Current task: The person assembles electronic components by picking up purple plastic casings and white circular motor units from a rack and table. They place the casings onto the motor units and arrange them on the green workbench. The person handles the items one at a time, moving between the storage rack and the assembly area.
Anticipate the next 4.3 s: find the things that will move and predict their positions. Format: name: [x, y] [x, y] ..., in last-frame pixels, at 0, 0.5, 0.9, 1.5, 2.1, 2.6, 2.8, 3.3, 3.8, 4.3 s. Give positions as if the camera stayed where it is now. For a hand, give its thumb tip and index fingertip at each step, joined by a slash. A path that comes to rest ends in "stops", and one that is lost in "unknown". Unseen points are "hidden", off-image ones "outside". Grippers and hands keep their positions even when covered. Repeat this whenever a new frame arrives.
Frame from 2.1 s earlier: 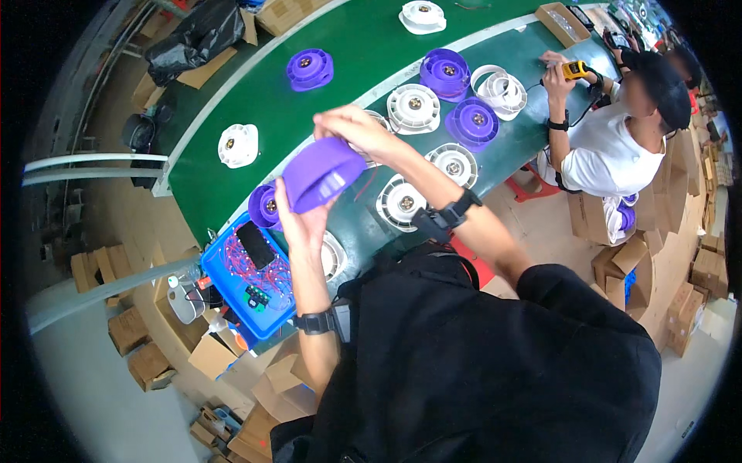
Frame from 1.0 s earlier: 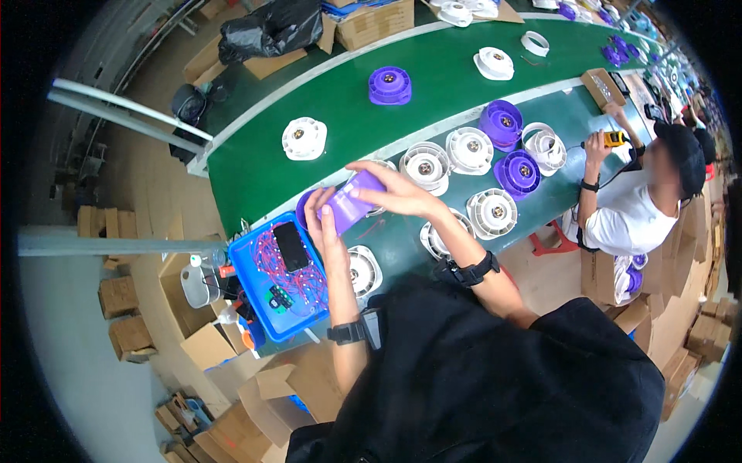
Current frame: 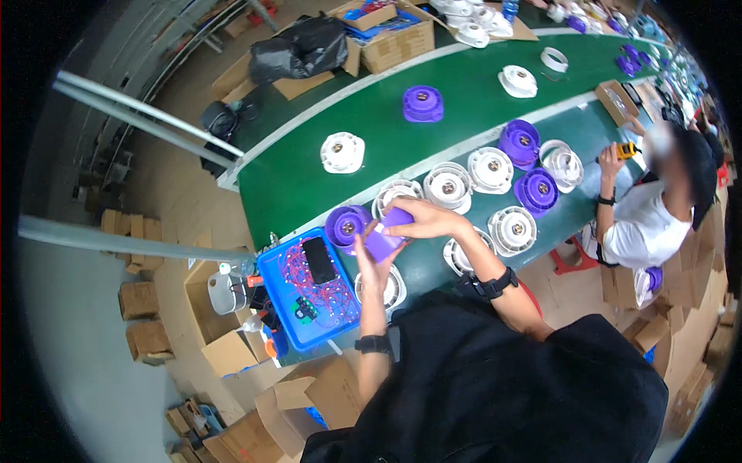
purple plastic ring casing: [388, 234] [399, 233] [403, 231] [393, 216] [369, 231] [383, 234] [387, 230] [392, 261] [431, 326] [519, 287]
left hand: [354, 234]/[377, 221] [389, 241]/[380, 220] [392, 235]/[386, 217] [381, 222]/[371, 206] [358, 243]/[350, 227] [372, 245]/[363, 231] [373, 241]/[365, 228] [364, 274]/[363, 259] [394, 405]/[399, 408] [407, 334]/[408, 333]
right hand: [389, 236]/[386, 213] [399, 229]/[402, 218] [407, 222]/[409, 216] [399, 197]/[401, 200] [369, 208]/[371, 210] [387, 210]/[388, 211] [395, 204]/[399, 207] [404, 245]/[398, 241] [438, 312]/[445, 306] [525, 288]/[531, 284]

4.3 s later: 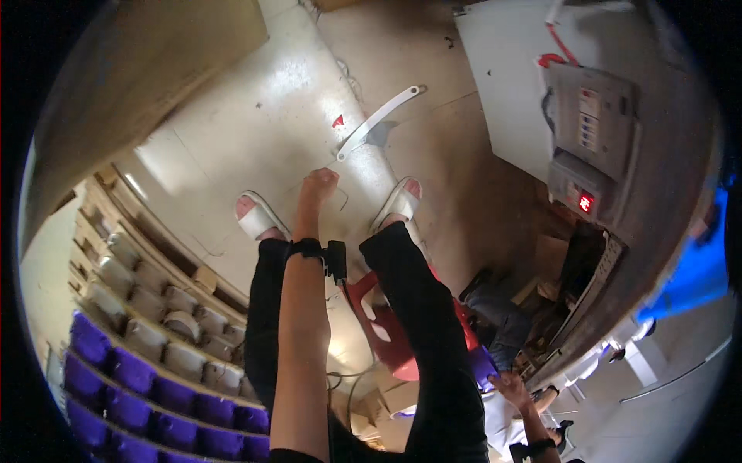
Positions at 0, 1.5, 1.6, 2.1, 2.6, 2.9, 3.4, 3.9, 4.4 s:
purple plastic ring casing: [482, 367] [602, 396] [607, 390] [616, 379] [635, 379] [636, 380] [640, 373] [660, 334] [656, 297]
right hand: [494, 382]/[498, 385] [606, 419]/[593, 406] [609, 415]/[597, 402] [615, 401]/[603, 393] [629, 398]/[617, 393] [628, 398]/[617, 392] [635, 395]/[624, 390] [661, 386]/[657, 375] [663, 366]/[657, 360]

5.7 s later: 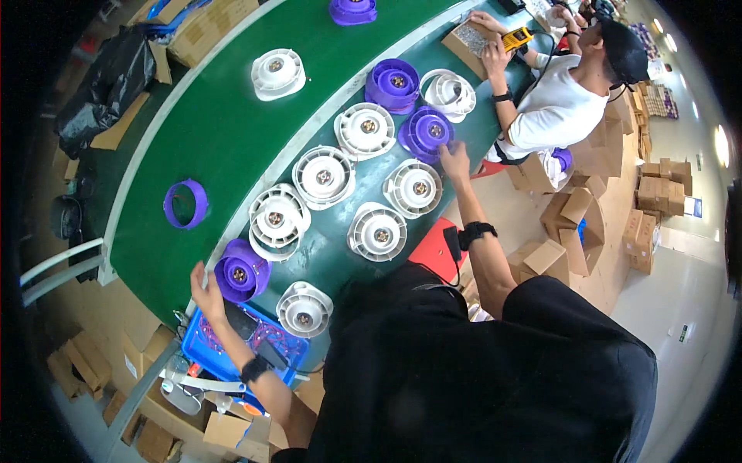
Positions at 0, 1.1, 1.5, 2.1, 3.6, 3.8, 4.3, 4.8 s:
purple motor unit: [427, 133] [291, 134] [218, 167] [224, 161] hidden hidden hidden hidden
red plastic stool: [438, 250] [438, 250] [438, 250] [438, 250] [400, 276] [415, 274] hidden hidden
left hand: [210, 272]/[200, 262] [214, 214]/[206, 208] [212, 225]/[198, 213] [288, 292]/[292, 287] [317, 328]/[317, 326] [349, 352]/[357, 351] [400, 291]/[400, 290] [397, 296]/[396, 296]
right hand: [443, 146]/[453, 142] [329, 117]/[323, 97] [251, 163]/[244, 152] [431, 210]/[442, 225] [450, 214]/[449, 216] [459, 209]/[460, 211] [465, 201]/[467, 200] [474, 204]/[470, 201]

